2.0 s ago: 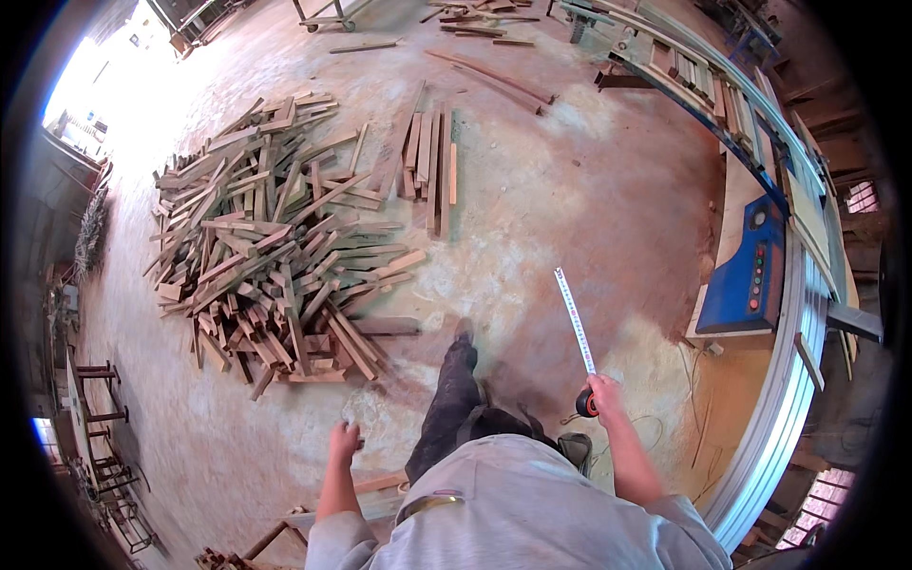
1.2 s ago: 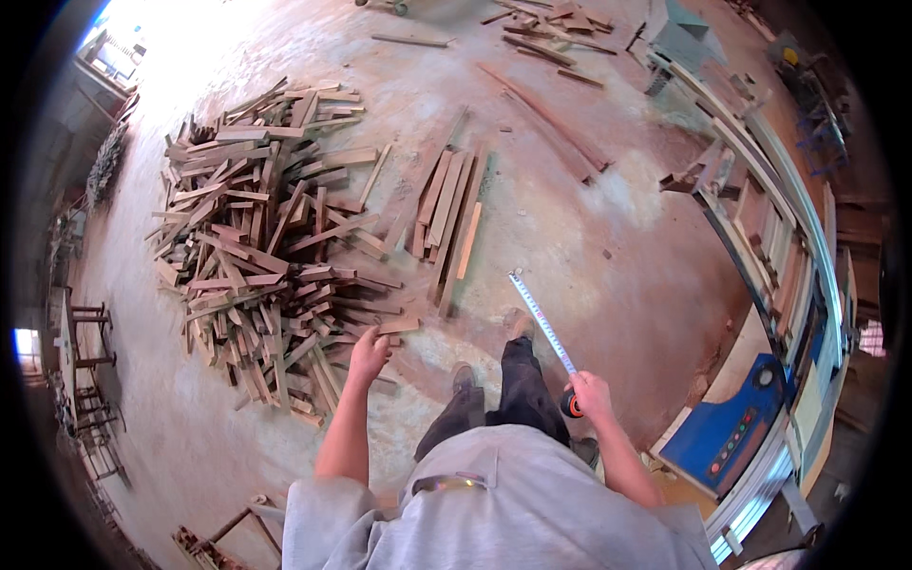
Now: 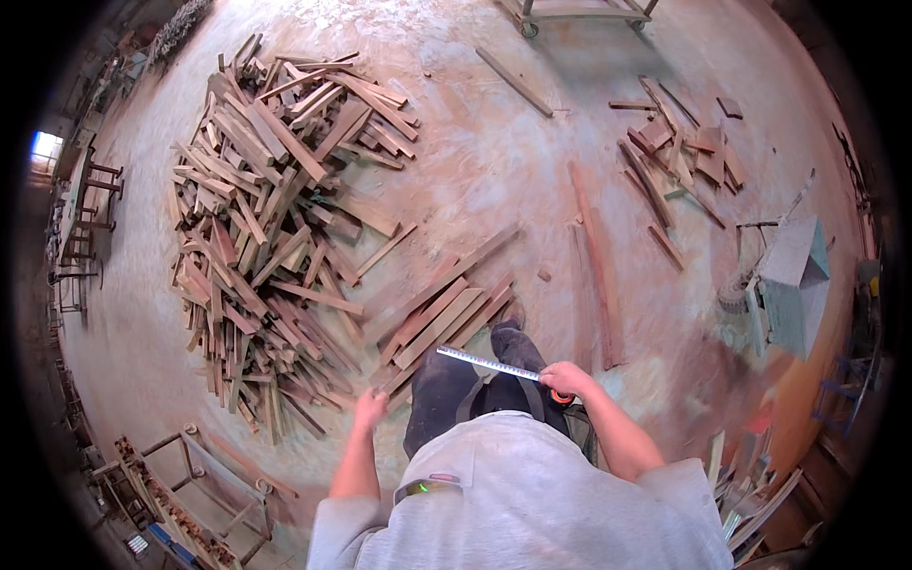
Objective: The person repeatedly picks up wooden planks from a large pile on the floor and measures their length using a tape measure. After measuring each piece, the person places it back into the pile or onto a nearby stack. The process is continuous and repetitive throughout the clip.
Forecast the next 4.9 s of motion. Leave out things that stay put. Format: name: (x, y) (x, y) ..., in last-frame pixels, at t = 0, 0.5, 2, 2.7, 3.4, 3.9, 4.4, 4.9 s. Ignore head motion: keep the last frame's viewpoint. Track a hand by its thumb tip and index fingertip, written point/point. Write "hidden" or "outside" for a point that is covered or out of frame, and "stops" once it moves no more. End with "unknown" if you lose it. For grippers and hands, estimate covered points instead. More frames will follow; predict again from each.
black and orange tape measure: (561, 395) (600, 276) hidden (397, 98) (395, 119) (394, 126) stops
narrow golden-brown wooden stick: hidden hidden (364, 159) (392, 145) (398, 159) (396, 161) (390, 163) (375, 171)
left hand: (383, 393)/(376, 385) (429, 296)/(420, 297) (377, 157)/(367, 171) (388, 151)/(394, 147) (391, 170)/(398, 164) (390, 172)/(397, 168) (390, 166)/(396, 172) (390, 171)/(386, 180)
right hand: (542, 382)/(546, 385) (582, 259)/(583, 270) (402, 100)/(404, 98) (386, 103)/(388, 104) (385, 129)/(390, 127) (386, 135)/(387, 135) (380, 130)/(382, 132) (379, 130)/(382, 131)

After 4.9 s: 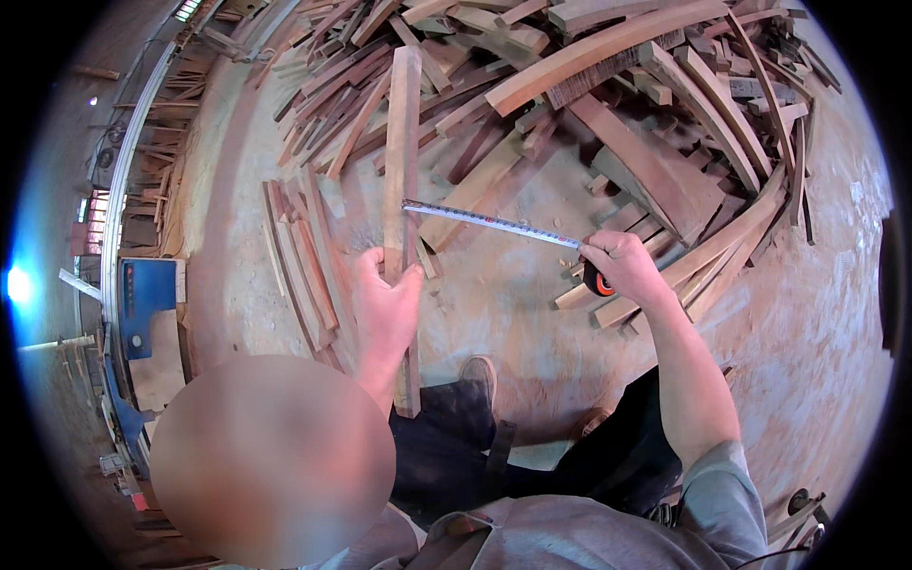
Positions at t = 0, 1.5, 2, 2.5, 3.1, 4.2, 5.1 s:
black and orange tape measure: (598, 278) (612, 250) (616, 249) (612, 268) (630, 292) (586, 322) (587, 315)
narrow golden-brown wooden stick: (402, 232) (397, 223) (391, 240) (410, 213) (519, 143) (513, 149) (495, 159)
left hand: (411, 266)/(391, 255) (383, 236)/(416, 223) (378, 226)/(414, 215) (388, 193)/(421, 188) (501, 143)/(527, 137) (520, 151)/(522, 148) (476, 144)/(510, 143)
right hand: (586, 251)/(586, 256) (612, 219)/(609, 220) (613, 219)/(610, 224) (608, 223)/(599, 239) (624, 241)/(617, 253) (573, 273)/(569, 292) (569, 273)/(567, 285)

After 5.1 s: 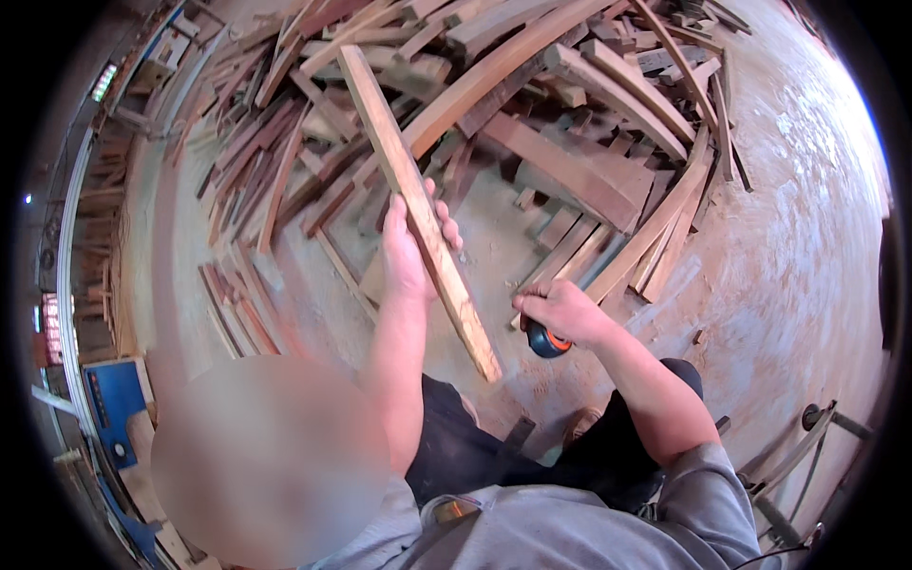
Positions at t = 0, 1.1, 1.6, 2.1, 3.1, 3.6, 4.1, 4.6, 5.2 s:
black and orange tape measure: (547, 338) (479, 333) (475, 332) (459, 354) (565, 440) (568, 421) (589, 377) (549, 355) (524, 386)
narrow golden-brown wooden stick: (419, 211) (296, 437) (445, 556) hidden hidden hidden hidden hidden hidden
long pinkish-tan wooden plank: (656, 228) (656, 228) hidden hidden (620, 222) (623, 233) (503, 144) (325, 473) hidden
left hand: (396, 199)/(430, 189) (325, 446)/(328, 450) (470, 554)/(470, 555) outside (579, 320)/(566, 291) (604, 318)/(601, 309) (474, 275)/(480, 251) (379, 493)/(375, 492) (322, 475)/(303, 480)
right hand: (519, 303)/(520, 314) (446, 318)/(452, 323) (440, 326)/(452, 330) (431, 351)/(439, 352) (547, 391)/(554, 395) (548, 381)/(542, 379) (561, 338)/(554, 342) (517, 324)/(516, 334) (490, 356)/(491, 347)

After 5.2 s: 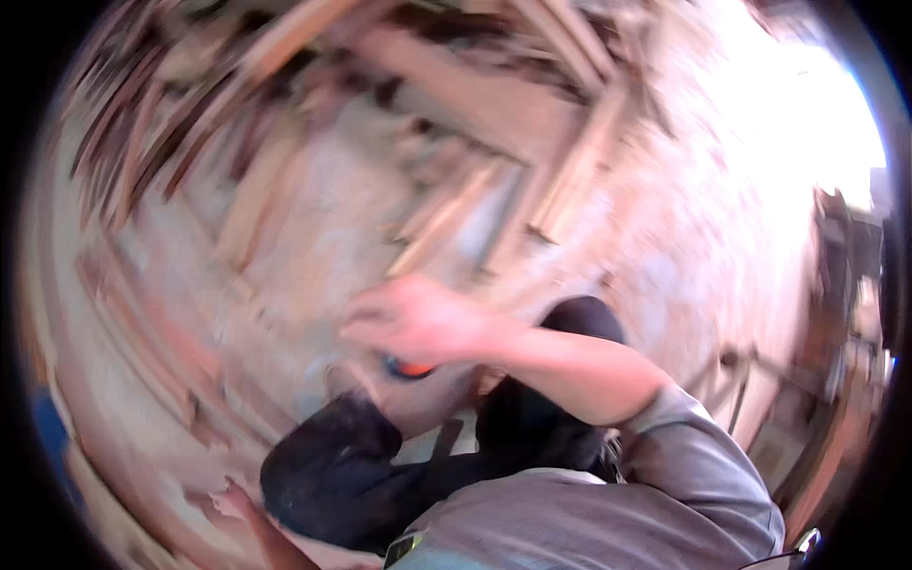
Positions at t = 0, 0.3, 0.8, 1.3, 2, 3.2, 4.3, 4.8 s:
black and orange tape measure: (409, 365) (418, 376) hidden hidden hidden (580, 275) (572, 335) (555, 324)
thin grey-brown wooden strip: (510, 214) (510, 214) (512, 178) (479, 234) (486, 227) (562, 232) (564, 302) (550, 304)
left hand: (225, 476)/(210, 486) (318, 253)/(316, 220) (486, 263)/(474, 240) (466, 288)/(466, 296) (462, 306)/(439, 291) (490, 276)/(486, 245) (509, 307)/(523, 279) (489, 283)/(512, 252)
right hand: (360, 331)/(360, 317) (377, 321)/(385, 321) (437, 320)/(452, 314) (394, 315)/(408, 308) (389, 295)/(396, 300) (621, 195)/(573, 207) (588, 301)/(569, 299) (578, 301)/(563, 304)

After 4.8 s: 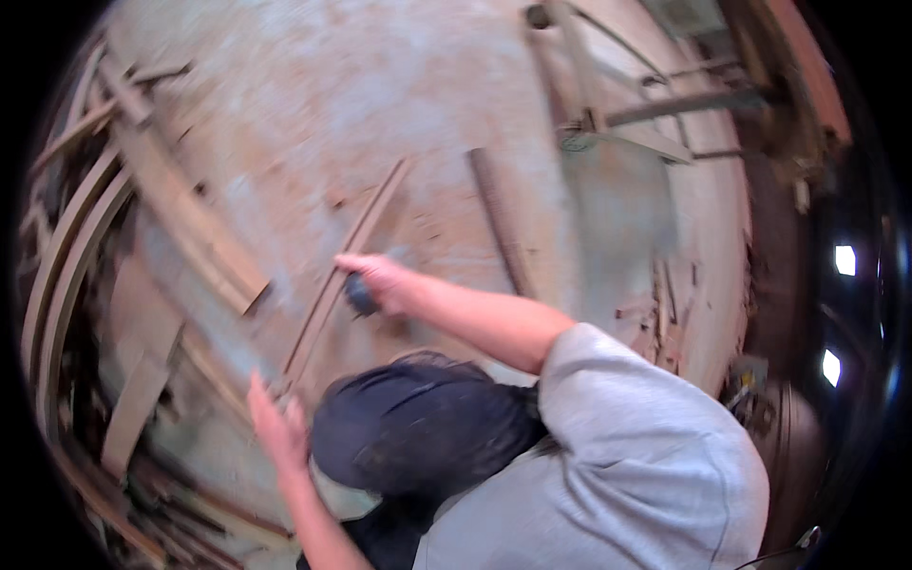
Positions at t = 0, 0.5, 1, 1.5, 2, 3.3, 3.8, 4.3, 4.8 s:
black and orange tape measure: (362, 292) (572, 269) (476, 260) (295, 300) (308, 300) (377, 331) (355, 377) (449, 272) (398, 276)
thin grey-brown wooden strip: (346, 271) (524, 259) hidden hidden hidden hidden hidden hidden hidden
pale wooden plank: (202, 228) (202, 228) (202, 228) (181, 215) (176, 241) (185, 395) (211, 389) (210, 398) (214, 390)
left hand: (289, 398)/(258, 369) (257, 405)/(226, 384) (276, 404)/(243, 384) (289, 451)/(254, 433) (292, 456)/(257, 439) (270, 403)/(295, 381) (303, 393)/(325, 380) (309, 397)/(314, 389) (310, 396)/(315, 392)
right hand: (342, 255)/(342, 270) (578, 247)/(572, 256) (457, 239)/(460, 246) (274, 289)/(281, 276) (278, 295)/(278, 286) (381, 358)/(354, 325) (359, 396)/(327, 364) (415, 281)/(424, 282) (360, 273)/(367, 271)

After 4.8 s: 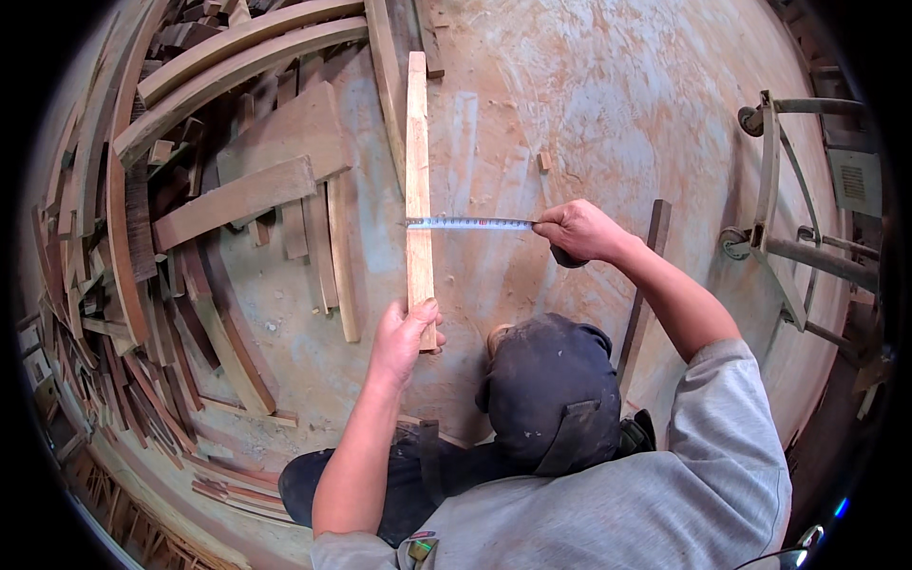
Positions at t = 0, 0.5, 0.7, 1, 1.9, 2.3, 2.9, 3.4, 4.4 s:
black and orange tape measure: (569, 254) (562, 249) (561, 248) (566, 243) (478, 312) (377, 388) (466, 422) (550, 386) (390, 365)
pale wooden plank: (419, 202) (422, 199) (420, 200) (393, 181) (211, 510) (238, 508) (252, 507) stops
wide flat wooden board: (288, 140) (288, 140) (288, 140) (288, 140) (288, 140) (288, 140) (288, 140) (277, 151) (265, 353)
left hand: (430, 301)/(430, 303) (431, 302)/(431, 303) (430, 300)/(431, 303) (428, 298)/(405, 284) (283, 502)/(291, 506) (287, 495)/(282, 506) (315, 211)/(314, 209) (324, 174)/(332, 175) (325, 420)/(310, 417)
right hand: (541, 230)/(542, 234) (538, 226)/(543, 229) (538, 225)/(542, 227) (554, 209)/(553, 222) (427, 238)/(443, 266) (352, 301)/(357, 335) (476, 310)/(445, 360) (574, 269)/(541, 324) (341, 292)/(349, 333)

